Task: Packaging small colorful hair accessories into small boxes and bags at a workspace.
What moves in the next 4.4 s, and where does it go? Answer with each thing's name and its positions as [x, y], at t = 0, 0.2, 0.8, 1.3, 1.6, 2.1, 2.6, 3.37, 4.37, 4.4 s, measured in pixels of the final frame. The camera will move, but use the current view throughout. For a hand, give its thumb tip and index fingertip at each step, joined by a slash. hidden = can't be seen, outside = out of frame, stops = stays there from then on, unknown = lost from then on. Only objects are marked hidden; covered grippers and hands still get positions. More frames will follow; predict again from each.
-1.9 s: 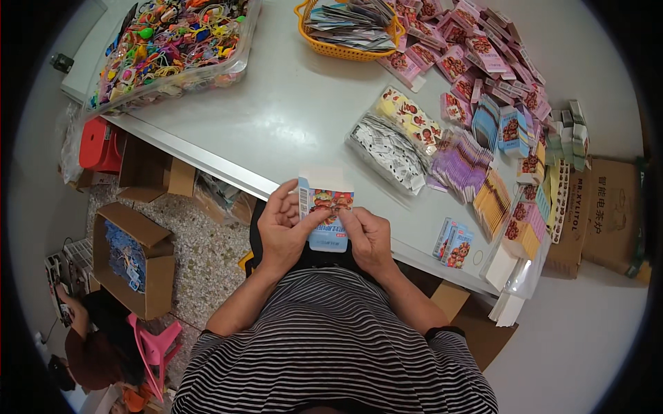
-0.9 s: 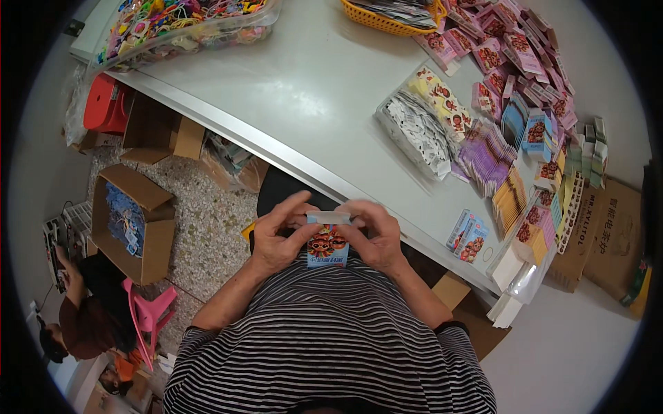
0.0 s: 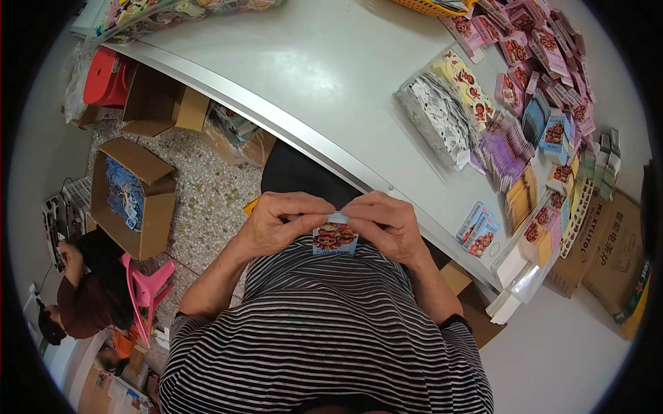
blue cartoon box: [336, 236] [332, 237] [306, 169] [313, 88] [320, 77] [323, 78] [324, 77] [337, 80] [349, 72] [349, 73]
gray flat packet: hidden hidden hidden hidden hidden hidden outside [381, 20] hidden hidden
left hand: [322, 222]/[328, 211] [319, 231]/[327, 219] [259, 140]/[301, 143] [311, 72]/[302, 53] [317, 63]/[304, 41] [320, 67]/[305, 46] [321, 68]/[306, 49] [340, 90]/[331, 64] [349, 92]/[341, 69] [349, 92]/[342, 69]
right hand: [352, 225]/[345, 212] [346, 236]/[341, 219] [339, 199]/[337, 188] outside outside outside outside [421, 16]/[414, 5] outside outside

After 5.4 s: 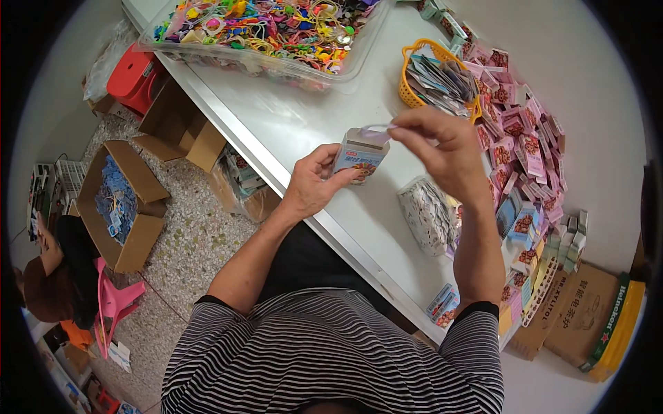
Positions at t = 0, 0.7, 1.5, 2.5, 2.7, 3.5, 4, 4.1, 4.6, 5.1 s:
blue cartoon box: [359, 157] [354, 164] [365, 160] [363, 158] [358, 160] [351, 138] [370, 176] [372, 174] [375, 179] [377, 180]
yellow hair accessory: hidden hidden hidden [391, 135] [366, 150] hidden hidden hidden hidden hidden
pink hair tie with charm: hidden hidden hidden [319, 174] [329, 168] [340, 176] stops
small yellow sticker: hidden hidden hidden hidden hidden hidden hidden hidden [447, 176] [462, 165]
left hand: [353, 171]/[351, 149] [353, 180]/[353, 157] [360, 177]/[359, 156] [356, 175]/[353, 152] [355, 176]/[354, 152] [346, 153]/[342, 134] [368, 194]/[364, 173] [367, 192]/[363, 170] [371, 195]/[367, 174] [372, 195]/[369, 173]
right hand: [399, 131]/[396, 123] [371, 177]/[364, 161] [322, 45]/[331, 41] [404, 144]/[407, 134] [386, 154]/[387, 144] [462, 190]/[462, 183] [454, 184]/[456, 173] [445, 183]/[447, 169] [444, 179]/[444, 178] [462, 176]/[457, 178]

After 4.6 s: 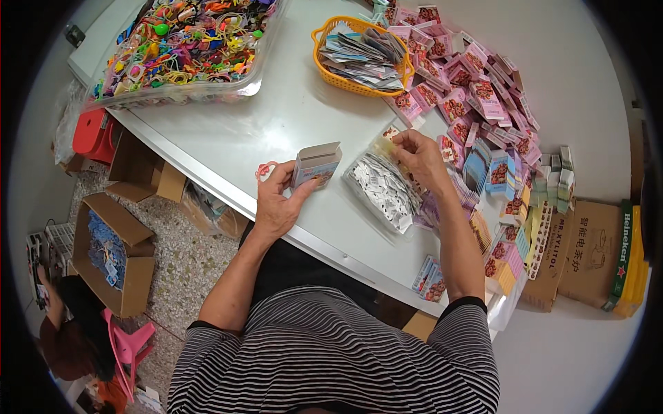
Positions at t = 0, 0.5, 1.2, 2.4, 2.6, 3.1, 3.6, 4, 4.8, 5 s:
blue cartoon box: [316, 167] [318, 168] [320, 177] [326, 175] [326, 175] [327, 174] [327, 174] [327, 176] [321, 190] [313, 195]
small yellow sticker: [398, 145] [410, 129] hidden hidden hidden hidden hidden hidden hidden hidden
small pale sticker: hidden hidden hidden hidden [391, 155] [402, 154] [412, 155] [353, 168] hidden hidden
left hand: [315, 184]/[307, 164] [316, 184]/[309, 163] [321, 190]/[316, 171] [320, 193]/[315, 171] [322, 192]/[317, 171] [323, 191]/[318, 170] [323, 190]/[318, 171] [324, 192]/[319, 174] [314, 203]/[314, 186] [305, 208]/[309, 189]
right hand: [395, 149]/[396, 147] [412, 140]/[409, 144] [350, 179]/[345, 170] [389, 168]/[388, 161] [396, 165]/[395, 158] [409, 165]/[408, 159] [418, 169]/[415, 158] [369, 177]/[361, 165] [352, 185]/[340, 178] [338, 201]/[328, 189]

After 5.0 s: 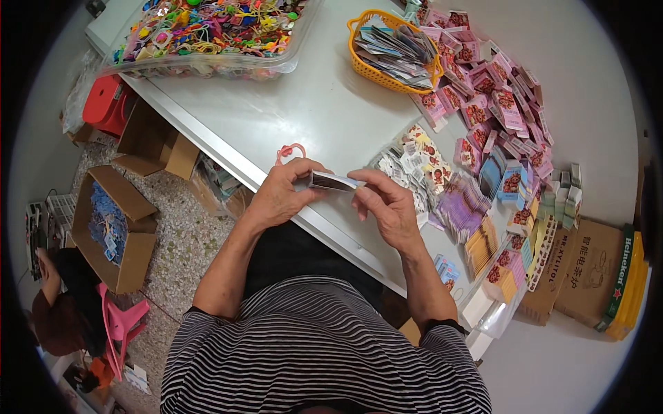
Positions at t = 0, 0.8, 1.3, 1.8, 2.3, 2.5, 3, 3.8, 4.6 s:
blue cartoon box: [334, 182] [333, 189] [335, 188] [335, 185] [333, 186] [332, 189] [331, 188] [334, 188] [444, 283]
left hand: [324, 194]/[330, 176] [314, 190]/[326, 180] [314, 186]/[321, 179] [313, 188]/[321, 179] [310, 190]/[319, 181] [313, 192]/[320, 180] [315, 193]/[324, 178] [315, 193]/[320, 183] [298, 172]/[294, 151]
right hand: [360, 190]/[350, 177] [343, 194]/[341, 175] [337, 191]/[332, 180] [329, 185]/[329, 182] [345, 197]/[340, 185] [345, 200]/[342, 190] [342, 200]/[342, 185] [334, 211]/[350, 188] [426, 286]/[447, 287]

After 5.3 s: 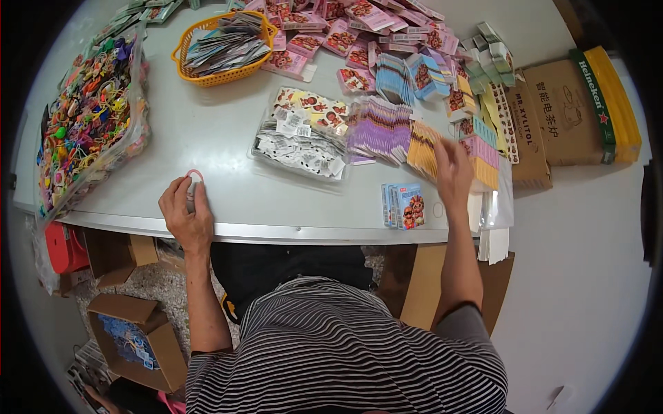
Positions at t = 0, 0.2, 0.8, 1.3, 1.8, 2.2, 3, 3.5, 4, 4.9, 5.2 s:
blue cartoon box: [423, 76] [423, 76] [427, 74] [259, 213] [270, 223] [276, 237] [286, 271] [288, 278] [289, 280] [266, 253] [251, 226]
left hand: [197, 188]/[190, 179] [198, 188]/[189, 177] [196, 191]/[178, 177] [298, 221]/[250, 171] [292, 244]/[274, 205] [273, 237]/[262, 217] [275, 265]/[272, 254] [274, 266]/[274, 255] [278, 268]/[280, 259] [241, 234]/[245, 227] [206, 247]/[218, 250]
right hand: [436, 148]/[442, 142] [419, 95]/[426, 93] [430, 87]/[435, 87] [289, 247]/[286, 224] [284, 259]/[279, 215] [292, 236]/[289, 230] [291, 257]/[287, 249] [299, 262]/[291, 252] [300, 259]/[292, 255] [270, 219]/[264, 220] [271, 210]/[265, 201]

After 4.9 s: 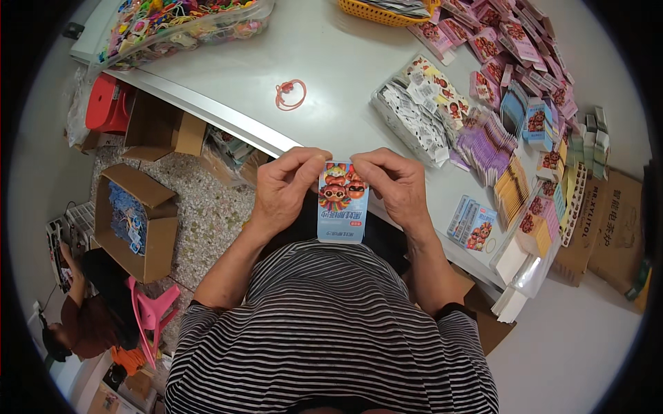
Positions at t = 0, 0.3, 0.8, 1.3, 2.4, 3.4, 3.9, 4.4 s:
blue cartoon box: [342, 200] [344, 164] [269, 112] [284, 59] [281, 59] [335, 104] [301, 74] [294, 63]
pink flat packet: hidden hidden hidden hidden outside [359, 65] [307, 64] [300, 54]
left hand: [322, 166]/[328, 162] [277, 162]/[285, 171] [270, 117]/[277, 111] [286, 73]/[280, 62] [284, 70]/[273, 57] [333, 124]/[326, 97] [298, 94]/[290, 74] [292, 81]/[285, 68]
right hand: [361, 168]/[353, 165] [369, 160]/[367, 147] [330, 127]/[319, 108] outside outside [398, 65]/[394, 48] [373, 42]/[369, 28] outside

